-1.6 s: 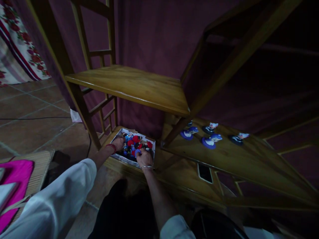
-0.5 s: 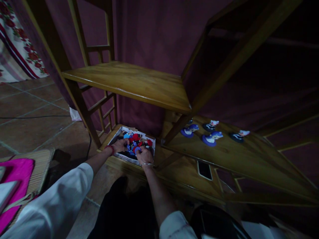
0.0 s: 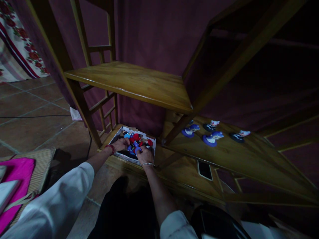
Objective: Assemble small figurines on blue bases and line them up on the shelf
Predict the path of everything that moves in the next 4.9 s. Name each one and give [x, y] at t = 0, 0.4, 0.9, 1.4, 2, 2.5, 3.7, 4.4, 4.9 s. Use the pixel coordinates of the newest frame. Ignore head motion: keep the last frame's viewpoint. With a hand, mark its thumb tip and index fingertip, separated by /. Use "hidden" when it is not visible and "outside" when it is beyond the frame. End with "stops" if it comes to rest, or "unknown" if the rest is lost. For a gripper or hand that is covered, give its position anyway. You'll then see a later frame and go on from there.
left hand: [128, 148]/[130, 146] [129, 149]/[131, 145] [127, 147]/[131, 145] [130, 154]/[130, 154] unknown

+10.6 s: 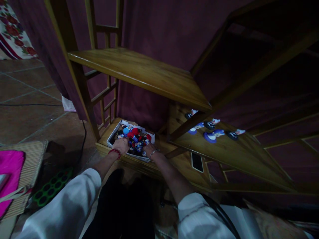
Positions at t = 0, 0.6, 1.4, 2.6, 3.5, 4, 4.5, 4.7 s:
round blue figurine base: hidden hidden hidden hidden [131, 141] [138, 158] [138, 182] [139, 197]
small blue and white figurine: hidden hidden hidden [141, 145] [145, 142] [152, 156] [164, 187] [165, 218]
left hand: [129, 143]/[128, 142] [129, 143]/[128, 142] [129, 144]/[129, 142] [130, 144]/[129, 142] [133, 141]/[134, 139] [141, 156]/[141, 151] [134, 181]/[138, 174] [135, 199]/[138, 188]

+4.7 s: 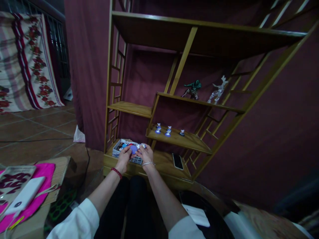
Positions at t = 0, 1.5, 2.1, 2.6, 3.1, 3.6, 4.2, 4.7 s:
round blue figurine base: [134, 149] [131, 167] [131, 165] [130, 151] [132, 152] [133, 152] [134, 153] [135, 155]
left hand: [132, 150]/[133, 146] [131, 163]/[132, 163] [131, 161]/[131, 161] [128, 150]/[131, 148] [129, 152]/[132, 148] [133, 152]/[133, 148] [134, 153]/[134, 150] [134, 154]/[136, 154]

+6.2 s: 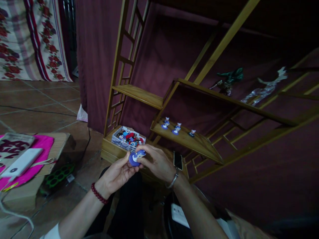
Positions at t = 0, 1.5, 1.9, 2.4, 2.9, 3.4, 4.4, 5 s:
round blue figurine base: [133, 160] [135, 164] [137, 161] [138, 169] [144, 177] [146, 187] [163, 182] [179, 170]
small blue and white figurine: [139, 155] [141, 159] [143, 157] [142, 164] [147, 172] [148, 182] [166, 179] [182, 167]
left hand: [132, 153]/[138, 157] [132, 157]/[138, 162] [134, 157]/[140, 160] [137, 165]/[140, 166] [142, 173]/[145, 174] [145, 182]/[147, 180] [162, 178]/[164, 178] [177, 167]/[179, 166]
right hand: [139, 158]/[134, 152] [139, 163]/[138, 156] [142, 161]/[139, 154] [141, 169]/[139, 160] [146, 178]/[144, 169] [150, 187]/[147, 177] [166, 183]/[165, 175] [182, 169]/[181, 163]

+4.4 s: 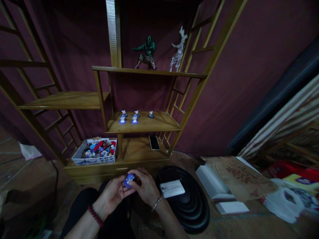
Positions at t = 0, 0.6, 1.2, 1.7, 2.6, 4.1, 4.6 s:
round blue figurine base: [128, 183] [140, 161] [136, 161] [129, 165] [106, 165] [124, 161] [137, 155]
small blue and white figurine: [130, 178] [142, 156] [137, 157] [131, 160] [108, 161] [126, 157] [139, 151]
left hand: [128, 178]/[129, 177] [138, 159]/[139, 157] [135, 160]/[133, 158] [129, 164]/[126, 161] [106, 164]/[104, 163] [124, 163]/[125, 158] [134, 156]/[136, 152]
right hand: [130, 182]/[127, 175] [142, 158]/[140, 153] [138, 160]/[134, 152] [131, 163]/[128, 157] [107, 162]/[106, 158] [125, 160]/[124, 156] [138, 153]/[137, 150]

